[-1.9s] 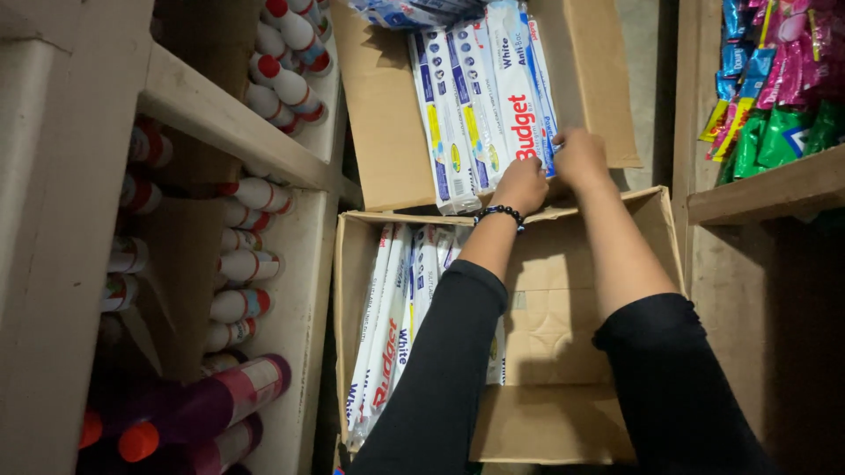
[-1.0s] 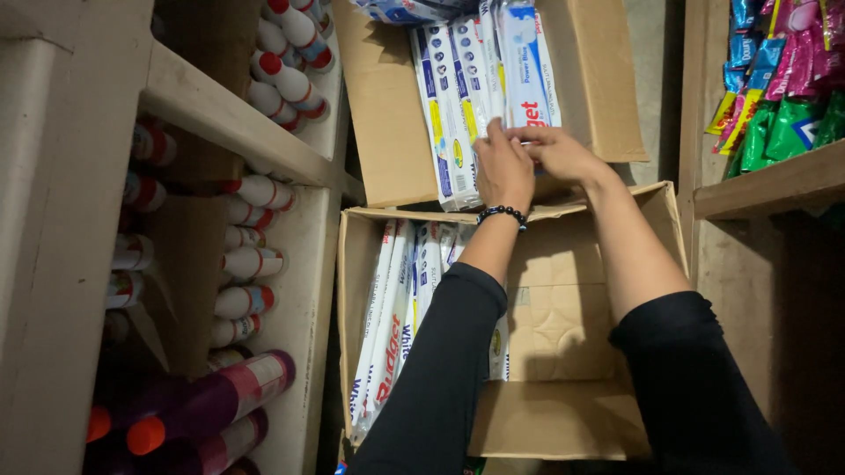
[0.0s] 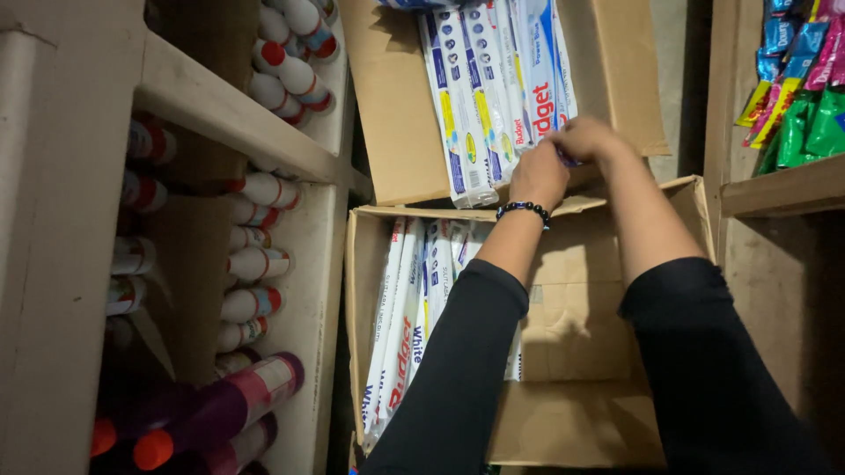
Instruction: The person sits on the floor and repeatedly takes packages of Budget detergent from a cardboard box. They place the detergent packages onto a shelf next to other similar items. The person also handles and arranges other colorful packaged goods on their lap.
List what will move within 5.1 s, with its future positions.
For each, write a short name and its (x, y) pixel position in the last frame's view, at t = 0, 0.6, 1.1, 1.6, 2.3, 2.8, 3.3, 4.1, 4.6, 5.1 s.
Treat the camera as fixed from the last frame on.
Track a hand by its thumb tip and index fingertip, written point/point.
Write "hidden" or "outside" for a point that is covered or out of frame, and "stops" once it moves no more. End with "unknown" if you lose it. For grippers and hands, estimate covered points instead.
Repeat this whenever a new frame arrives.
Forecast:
blue and white Budget detergent bar: (541, 73) (552, 73) (566, 67) (564, 71) (554, 65) (556, 121) (478, 222) outside hidden hidden
left hand: (556, 160)/(551, 149) (558, 165)/(558, 151) (569, 159)/(560, 147) (577, 162)/(566, 150) (568, 163)/(545, 137) (546, 311)/(545, 281) (439, 302)/(501, 278) unknown
right hand: (547, 138)/(558, 148) (560, 143)/(570, 136) (564, 134)/(572, 131) (561, 132)/(570, 146) (553, 127)/(579, 124) (565, 134)/(579, 154) (528, 316)/(506, 318) outside unknown

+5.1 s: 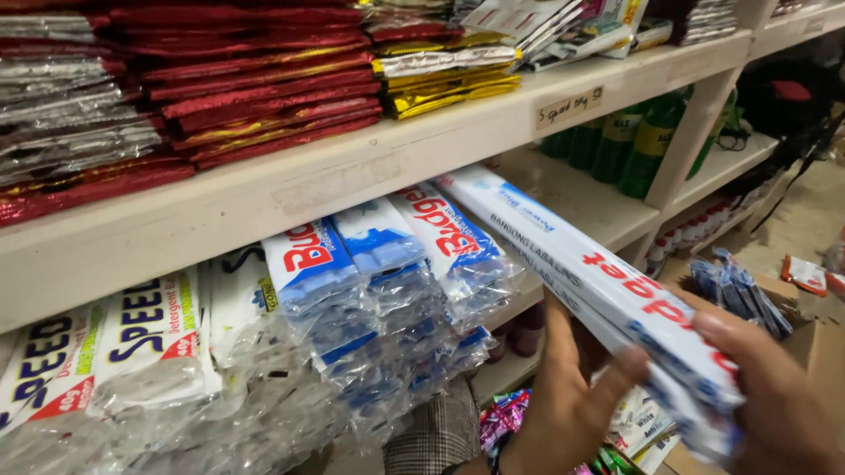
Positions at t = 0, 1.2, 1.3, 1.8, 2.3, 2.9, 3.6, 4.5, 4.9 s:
blue and white Budget detergent bar: (594, 264) (522, 315) (532, 300) (614, 256) (534, 250) (440, 196) (399, 262) stops
blue and white Budget detergent bar: (578, 290) (514, 323) (512, 316) (506, 315) (506, 315) (498, 300) (491, 286) (442, 263) (448, 270)
left hand: (644, 352)/(580, 259) (529, 367)/(507, 323) (536, 353)/(514, 308) (656, 381)/(675, 351) unknown
right hand: (704, 317)/(649, 302) (518, 337)/(532, 301) (534, 327)/(548, 295) (652, 346)/(682, 326) (640, 347)/(662, 307) (479, 233)/(466, 199) (519, 335)/(518, 314) (462, 321)/(450, 305) (527, 334)/(515, 301)

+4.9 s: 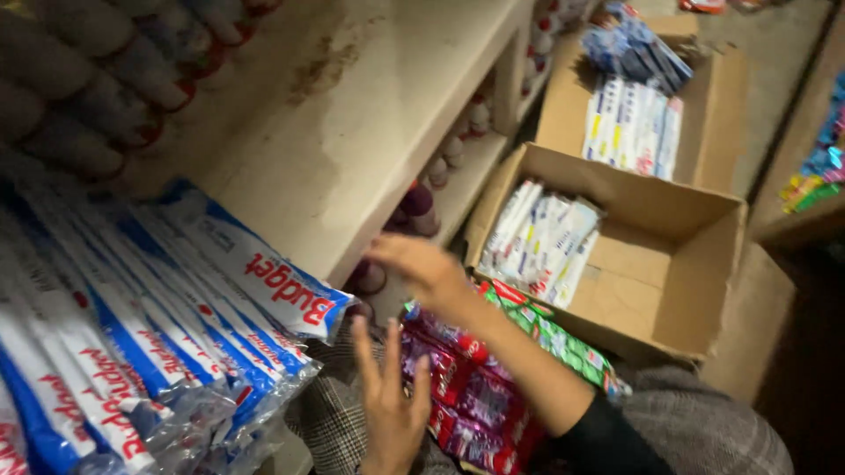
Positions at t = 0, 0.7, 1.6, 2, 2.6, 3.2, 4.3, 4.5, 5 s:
bunch of white Budget detergent bars: (512, 224) (512, 224) (512, 224) (512, 224) (512, 224) (513, 225) (531, 244) (563, 224) (582, 157)
left hand: (423, 361)/(389, 322) (469, 362)/(458, 335) (468, 358)/(458, 327) (468, 357)/(458, 326) (469, 352)/(458, 322) (511, 243)/(502, 229) (526, 261)/(519, 255) (554, 258)/(539, 245) (565, 177)/(562, 178)
right hand: (407, 280)/(372, 251) (546, 286)/(543, 260) (554, 264)/(553, 234) (562, 267)/(553, 238) (575, 272)/(562, 254) (536, 261)/(527, 271) (532, 243)/(528, 240) (560, 236)/(560, 223) (587, 189)/(583, 179)

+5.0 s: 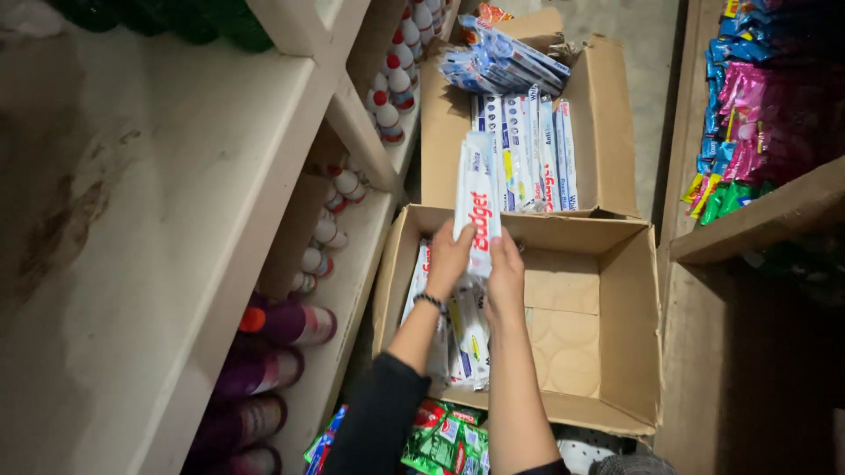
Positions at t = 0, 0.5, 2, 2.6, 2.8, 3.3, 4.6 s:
bunch of white Budget detergent bars: (478, 205) (479, 150) (456, 183) stops
bunch of white Budget detergent bars: hidden (462, 303) (448, 344) (465, 221) (460, 192) (438, 158) (438, 158)
left hand: (469, 224)/(468, 221) (426, 169)/(407, 159) (448, 369)/(442, 354) (445, 267)/(448, 258) (425, 230)/(426, 223) (424, 328)/(412, 322) (468, 353)/(451, 346)
right hand: (495, 239)/(490, 223) (486, 244)/(483, 238) (464, 362)/(476, 323) (467, 249)/(465, 234) (455, 239)/(454, 223) (428, 334)/(429, 348) (475, 322)/(482, 320)

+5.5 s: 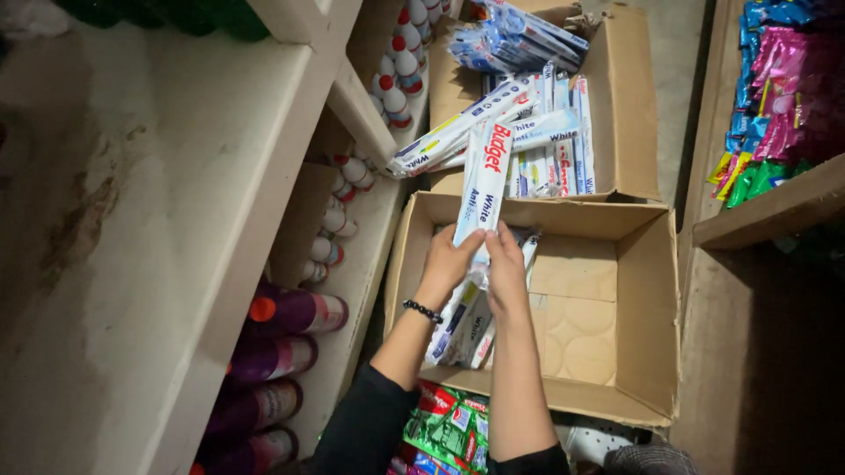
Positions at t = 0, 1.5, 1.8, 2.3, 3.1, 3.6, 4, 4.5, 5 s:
bunch of white Budget detergent bars: (483, 195) (492, 109) stops
bunch of white Budget detergent bars: (456, 317) (484, 276) (475, 270) (459, 105) (448, 121) stops
left hand: (481, 232)/(477, 231) (475, 332)/(457, 313) (447, 331)/(439, 309) (430, 140)/(420, 133) (462, 313)/(439, 306) (467, 314)/(440, 319) (453, 300)/(447, 319) (459, 292)/(450, 315) (495, 328)/(471, 307)
right hand: (489, 234)/(487, 217) (496, 279)/(481, 289) (488, 273)/(474, 260) (460, 199)/(461, 177) (467, 312)/(470, 302) (464, 312)/(477, 306) (459, 306)/(469, 308) (472, 300)/(477, 305) (489, 297)/(487, 300)

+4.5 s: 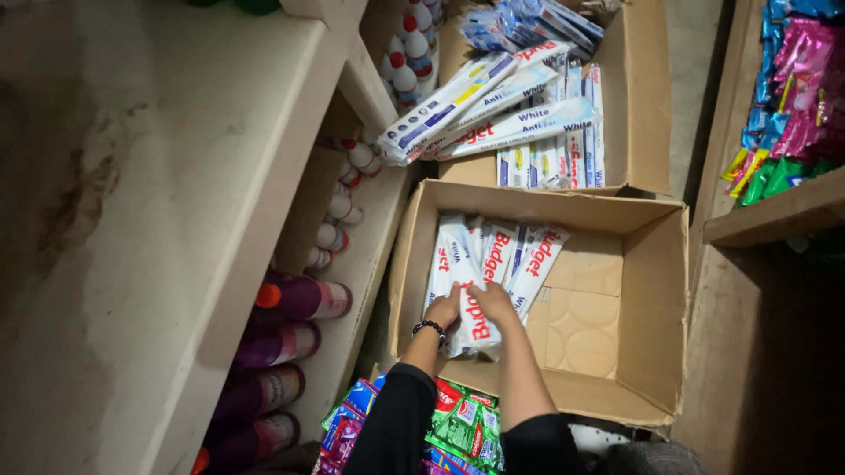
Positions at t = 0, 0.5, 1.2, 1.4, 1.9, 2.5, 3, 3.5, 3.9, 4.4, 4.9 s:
bunch of white Budget detergent bars: (465, 284) (480, 291) (516, 158) (497, 121) (506, 125) stops
bunch of white Budget detergent bars: hidden hidden hidden (445, 276) (447, 274) (479, 287) (480, 282) (472, 289) (474, 290) (491, 293) (522, 162)
left hand: (456, 280)/(447, 303) (494, 319)/(469, 297) (472, 200)/(465, 189) (441, 157)/(443, 153) (455, 278)/(448, 277) (474, 302)/(462, 297) (469, 293)/(469, 313) (465, 298)/(461, 321) (473, 299)/(444, 301) (502, 327)/(482, 297) (476, 247)/(460, 231)
right hand: (469, 288)/(474, 293) (487, 286)/(484, 290) (503, 189)/(499, 174) (481, 206)/(480, 187) (460, 296)/(460, 286) (480, 306)/(482, 301) (477, 299)/(488, 291) (472, 292)/(481, 298) (475, 283)/(479, 293) (504, 299)/(497, 284) (510, 188)/(513, 172)

